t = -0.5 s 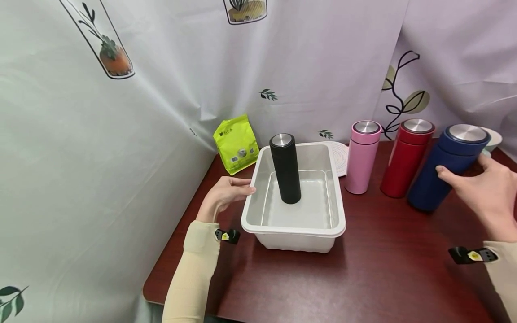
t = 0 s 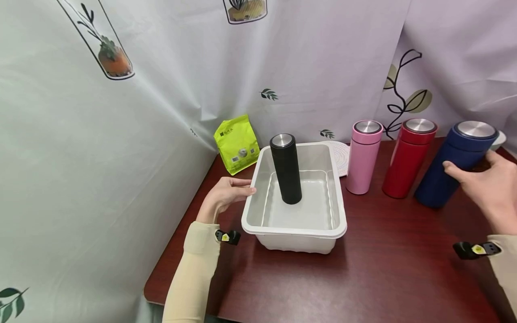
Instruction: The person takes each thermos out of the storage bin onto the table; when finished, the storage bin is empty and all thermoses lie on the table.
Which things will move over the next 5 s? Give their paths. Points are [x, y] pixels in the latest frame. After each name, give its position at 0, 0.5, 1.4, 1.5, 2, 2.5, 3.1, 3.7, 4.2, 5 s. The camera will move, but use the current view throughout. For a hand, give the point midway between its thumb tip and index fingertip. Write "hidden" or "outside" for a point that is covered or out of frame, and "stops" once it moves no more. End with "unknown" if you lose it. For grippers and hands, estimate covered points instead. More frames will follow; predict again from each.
right hand: [463, 160] [466, 156] [467, 153] [470, 153] [469, 163] [452, 161] [417, 156] [372, 152] [343, 155] [313, 155]

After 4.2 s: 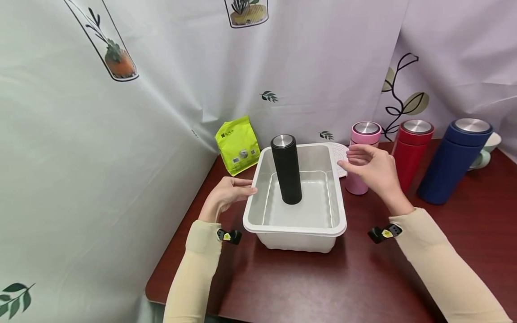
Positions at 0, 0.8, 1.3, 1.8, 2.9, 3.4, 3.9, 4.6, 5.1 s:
black thermos: [287, 170] [287, 170] [287, 170] [287, 170] [291, 171] [294, 164] [299, 155] [316, 149] [333, 140]
right hand: [343, 155] [313, 156] [301, 155] [290, 156] [285, 164] [290, 159] [297, 151] [315, 144] [336, 139]

